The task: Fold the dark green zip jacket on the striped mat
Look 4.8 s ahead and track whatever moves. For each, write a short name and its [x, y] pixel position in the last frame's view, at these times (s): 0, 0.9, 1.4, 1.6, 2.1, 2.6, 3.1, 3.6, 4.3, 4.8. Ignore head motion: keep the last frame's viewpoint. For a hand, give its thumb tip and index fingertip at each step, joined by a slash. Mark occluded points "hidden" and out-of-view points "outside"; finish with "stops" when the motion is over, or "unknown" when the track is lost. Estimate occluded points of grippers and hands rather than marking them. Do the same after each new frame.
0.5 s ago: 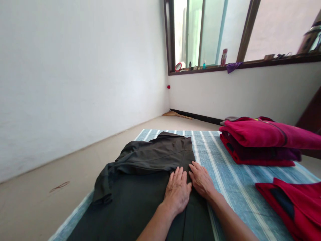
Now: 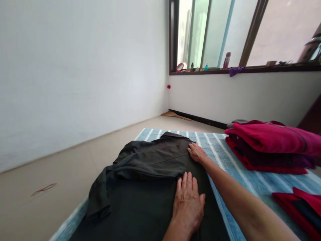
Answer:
left hand: [205, 194]/[196, 178] [205, 194]/[196, 178] [205, 193]/[196, 177] [204, 192]/[196, 177] [204, 216]/[196, 194] outside unknown
right hand: [188, 148]/[188, 148] [187, 147]/[189, 148] [188, 153]/[191, 148] [191, 160]/[193, 152] [203, 182]/[201, 169] [204, 238]/[204, 204] outside outside outside outside

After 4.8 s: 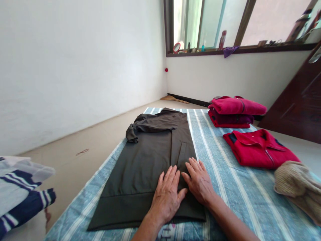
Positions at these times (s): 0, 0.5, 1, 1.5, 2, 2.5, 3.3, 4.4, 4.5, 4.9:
right hand: [184, 174]/[185, 165] [183, 187]/[182, 175] [182, 193]/[181, 182] stops

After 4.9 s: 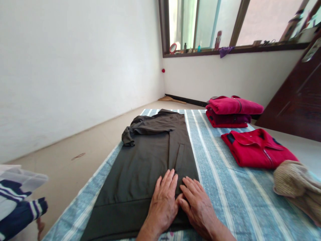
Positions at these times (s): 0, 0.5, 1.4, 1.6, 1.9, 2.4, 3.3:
left hand: [176, 193]/[178, 176] [181, 193]/[180, 176] [186, 195]/[182, 177] [187, 195]/[182, 178] [188, 196]/[182, 179] [190, 197]/[183, 180] [187, 193]/[182, 176]
right hand: [182, 197]/[179, 187] [183, 198]/[182, 188] [186, 200]/[184, 189] [186, 199]/[184, 189] outside outside outside

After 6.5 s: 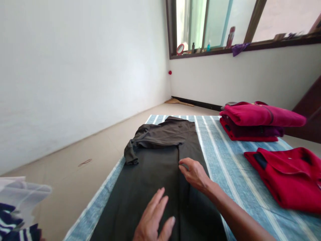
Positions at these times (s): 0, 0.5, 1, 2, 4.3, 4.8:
dark green zip jacket: [161, 171] [162, 166] [161, 163] [163, 158] [166, 150] [167, 155]
left hand: [168, 220]/[167, 198] [138, 162]/[123, 154] [107, 144]/[105, 144] [108, 109]/[106, 108] unknown
right hand: [180, 165]/[177, 165] [177, 151]/[177, 151] [178, 151]/[176, 149] [176, 149]/[176, 146] [183, 138]/[181, 138] [187, 140]/[188, 134]

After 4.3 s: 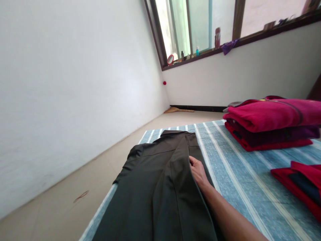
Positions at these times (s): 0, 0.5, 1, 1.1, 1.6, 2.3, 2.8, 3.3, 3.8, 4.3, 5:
dark green zip jacket: [160, 186] [164, 192] [167, 198] [167, 199] [162, 183] stops
right hand: [184, 161]/[182, 160] [190, 162]/[191, 152] [194, 162]/[193, 153] [194, 162]/[193, 152] [194, 162]/[193, 153] [192, 164]/[189, 155] [191, 163]/[186, 156] [189, 166]/[185, 168] [187, 168]/[183, 168] stops

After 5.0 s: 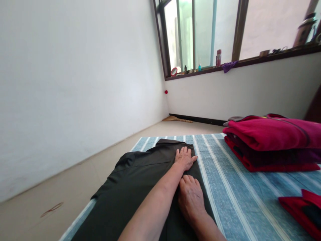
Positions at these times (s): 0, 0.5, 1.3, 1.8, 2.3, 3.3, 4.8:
dark green zip jacket: [150, 198] [150, 198] [150, 198] [150, 198] [150, 198] [143, 223] [145, 226]
left hand: [197, 155]/[191, 150] [198, 155]/[193, 150] [177, 164]/[174, 161] [153, 162]/[150, 162] [152, 161]/[150, 161] [154, 163]/[153, 160] [153, 162]/[149, 159]
right hand: [183, 189]/[178, 187] [184, 188]/[179, 189] [183, 187]/[179, 191] [183, 188]/[180, 192] [184, 190]/[180, 187] [154, 156]/[150, 154] [151, 157]/[152, 157]

